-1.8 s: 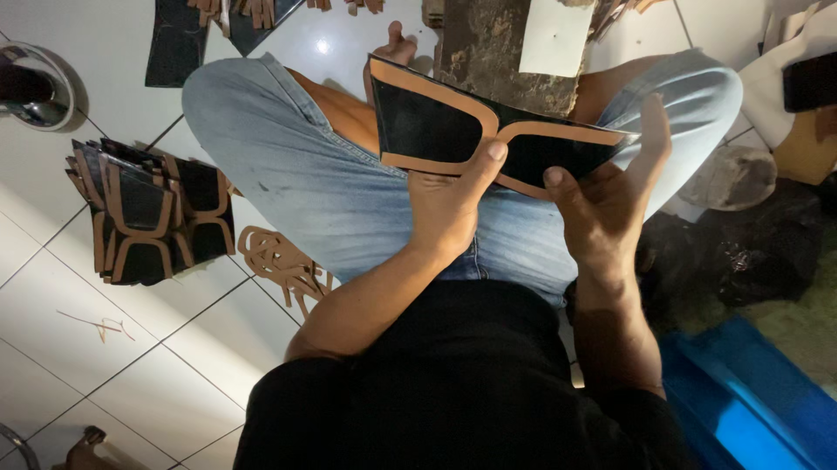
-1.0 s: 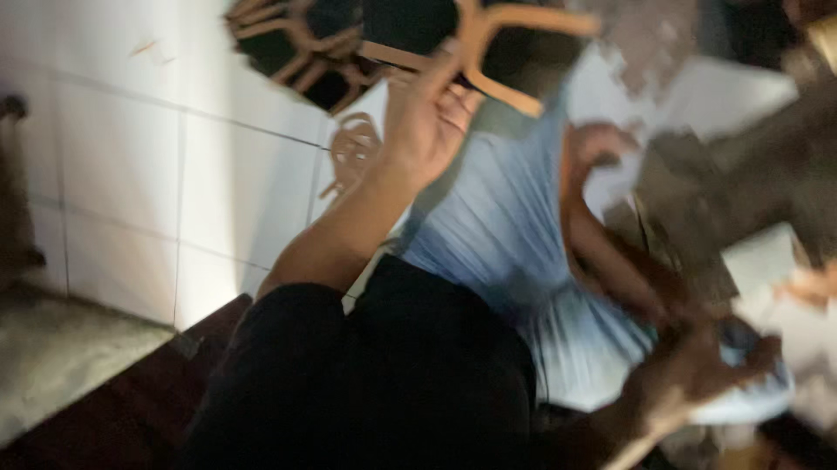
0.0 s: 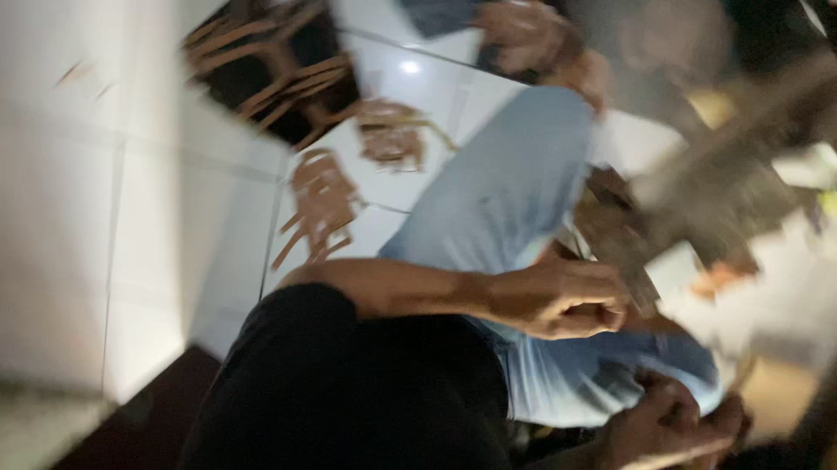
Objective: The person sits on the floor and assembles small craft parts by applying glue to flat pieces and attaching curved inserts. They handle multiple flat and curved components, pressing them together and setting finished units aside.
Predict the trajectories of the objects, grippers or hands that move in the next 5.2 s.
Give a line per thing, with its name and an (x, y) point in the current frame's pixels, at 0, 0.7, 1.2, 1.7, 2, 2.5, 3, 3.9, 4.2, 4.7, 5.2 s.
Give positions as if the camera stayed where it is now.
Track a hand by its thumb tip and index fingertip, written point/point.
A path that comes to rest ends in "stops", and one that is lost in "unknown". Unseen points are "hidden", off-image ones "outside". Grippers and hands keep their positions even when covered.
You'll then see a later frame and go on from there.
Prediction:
green plastic bottle: hidden outside outside outside outside outside (741, 433) (746, 456) outside outside outside
green bottle cap: hidden hidden outside outside outside hidden hidden (820, 416) (716, 237) (754, 218) (768, 210)
left hand: (611, 330)/(615, 325) (730, 422)/(817, 338) outside (683, 314)/(684, 304) (683, 306)/(703, 303) (808, 435)/outside (740, 438)/(757, 436) (816, 459)/outside (651, 261)/(675, 239) (654, 231)/(667, 212) (660, 227)/(675, 209)
right hand: (670, 389)/(733, 399) (649, 382)/(692, 356) (769, 402)/(799, 390) outside outside (789, 379)/outside (722, 404)/outside (743, 428)/outside (825, 412)/outside outside outside

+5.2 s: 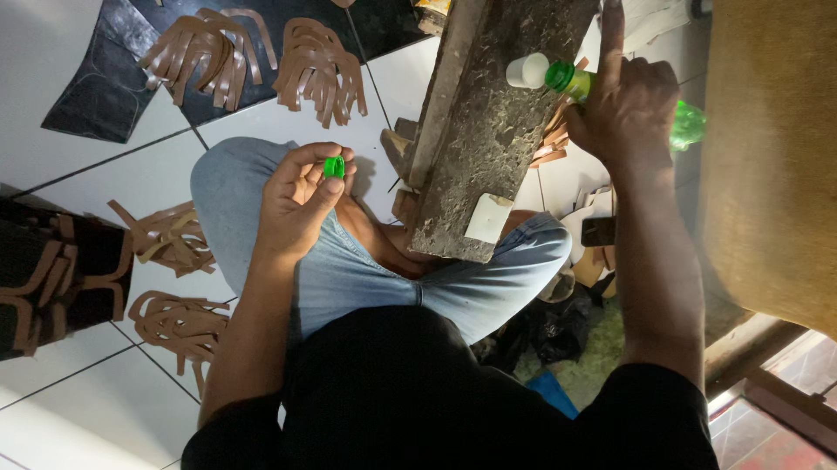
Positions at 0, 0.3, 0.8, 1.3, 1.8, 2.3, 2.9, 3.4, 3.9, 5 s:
green plastic bottle: (628, 102) (630, 97) (626, 98) (627, 99) (623, 102) (590, 104) (595, 95) (642, 78) (576, 33) (584, 23)
green bottle cap: (333, 167) (332, 168) (329, 170) (330, 171) (332, 170) (476, 81) (561, 74) (667, 78) hidden (619, 8)
left hand: (339, 184)/(336, 156) (338, 184)/(335, 156) (339, 187)/(334, 156) (338, 187)/(334, 156) (339, 186)/(334, 153) (481, 110)/(475, 65) (557, 101)/(578, 61) (601, 104)/(613, 34) (325, 191)/(325, 194) outside
right hand: (579, 106)/(633, 14) (597, 96)/(626, 10) (590, 95)/(619, 6) (583, 99)/(627, 2) (585, 102)/(626, 11) (564, 107)/(632, 44) (555, 109)/(634, 22) (607, 92)/(637, 67) (582, 17)/(603, 16) (562, 203)/(601, 194)

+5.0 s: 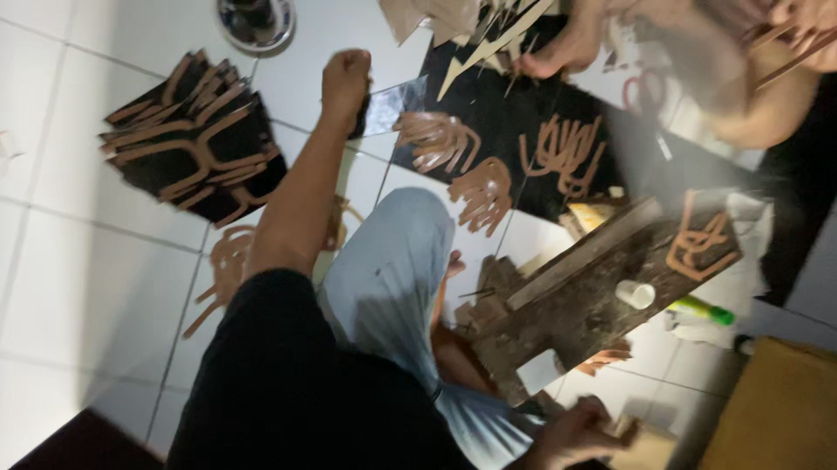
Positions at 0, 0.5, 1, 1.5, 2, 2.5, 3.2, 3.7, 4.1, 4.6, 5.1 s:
tan flat piece: hidden hidden hidden (549, 253) (550, 287) (532, 284) (549, 282) (554, 320) (563, 316) (570, 311) (575, 307)
right hand: (589, 404)/(625, 421) (568, 404)/(602, 417) (579, 427)/(609, 439) (550, 362)/(593, 355) (617, 318)/(653, 311) (618, 295)/(631, 280) (650, 307)/(641, 299) (630, 343)/(624, 312) (608, 344)/(597, 316) (576, 348)/(572, 327) (552, 350)/(556, 325)

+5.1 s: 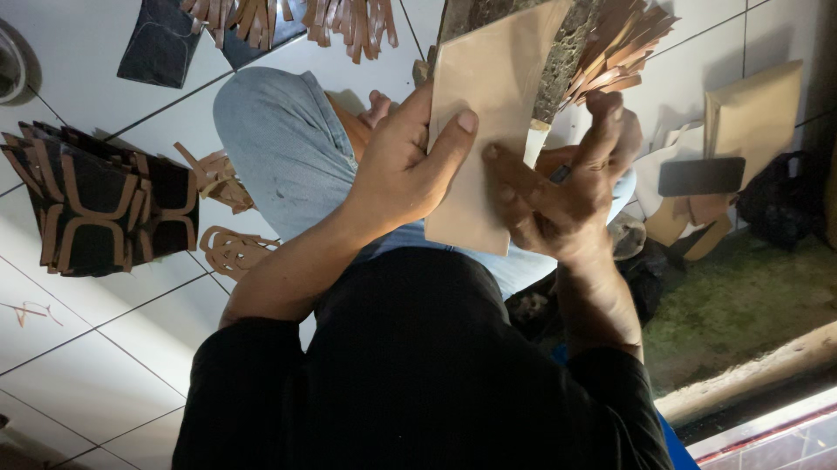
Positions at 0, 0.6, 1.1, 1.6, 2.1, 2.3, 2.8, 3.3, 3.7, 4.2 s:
tan flat piece: (487, 124) (469, 115) (481, 79) (495, 87) (492, 78) (494, 77) (442, 35) (521, 146) (457, 117) (442, 106)
left hand: (472, 122)/(481, 108) (447, 92)/(458, 63) (478, 138)/(423, 4) (478, 149)/(457, 33) (477, 136)/(450, 23) (481, 131)/(453, 18) (455, 106)/(416, 37) (414, 196)/(433, 117) (445, 180)/(450, 106) (440, 155)/(430, 86)
right hand: (512, 184)/(497, 151) (523, 174)/(505, 155) (502, 179)/(538, 134) (530, 152)/(527, 109) (514, 190)/(508, 166) (512, 201)/(504, 179) (511, 199)/(549, 148) (592, 113)/(705, 10) (596, 9)/outside (593, 3)/outside

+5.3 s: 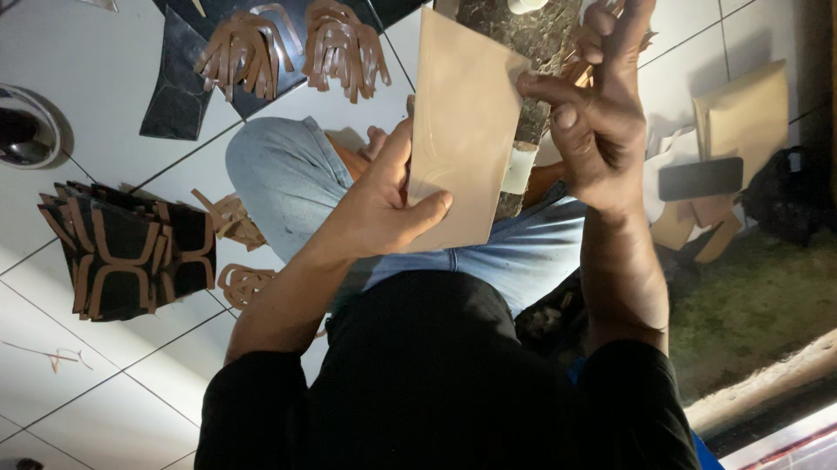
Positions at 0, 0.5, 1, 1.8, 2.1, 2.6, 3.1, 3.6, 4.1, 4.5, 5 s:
tan flat piece: (464, 134) (468, 133) (466, 125) (449, 121) (449, 122) (473, 142) (470, 116) stops
left hand: (446, 201)/(450, 121) (450, 197)/(452, 118) (449, 193)/(444, 103) (442, 172)/(425, 87) (445, 166)/(427, 82) (469, 183)/(459, 106) (395, 138)/(385, 118) (289, 131)/(291, 117) unknown
right hand: (565, 119)/(530, 97) (526, 177)/(510, 154) (496, 183)/(488, 161) (514, 203)/(494, 185) (508, 232)/(492, 209) (565, 237)/(551, 218) (616, 184)/(654, 167) (574, 149)/(618, 118) (611, 156)/(616, 140) (616, 136)/(648, 115) (599, 170)/(642, 148)

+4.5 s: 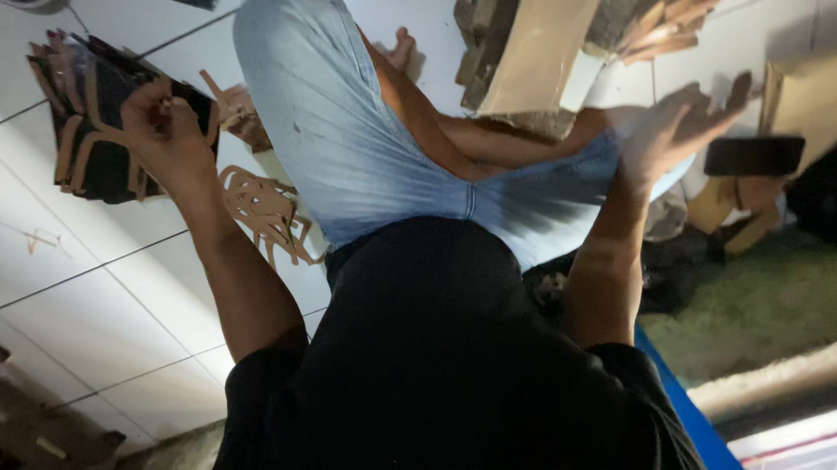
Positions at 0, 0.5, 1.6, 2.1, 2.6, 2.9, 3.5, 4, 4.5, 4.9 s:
brown U-shaped strip: hidden hidden hidden hidden outside outside (576, 13) (537, 68) (535, 48) (537, 58)
left hand: (176, 97)/(164, 85) (159, 14)/(175, 18) unknown
right hand: (695, 98)/(742, 77) (674, 130)/(734, 111) (640, 118)/(694, 103) (636, 114)/(688, 102) (670, 90)/(764, 75) (590, 17)/outside (619, 25)/outside (575, 68)/(614, 15) (567, 69)/(612, 10) (556, 88)/(605, 6)

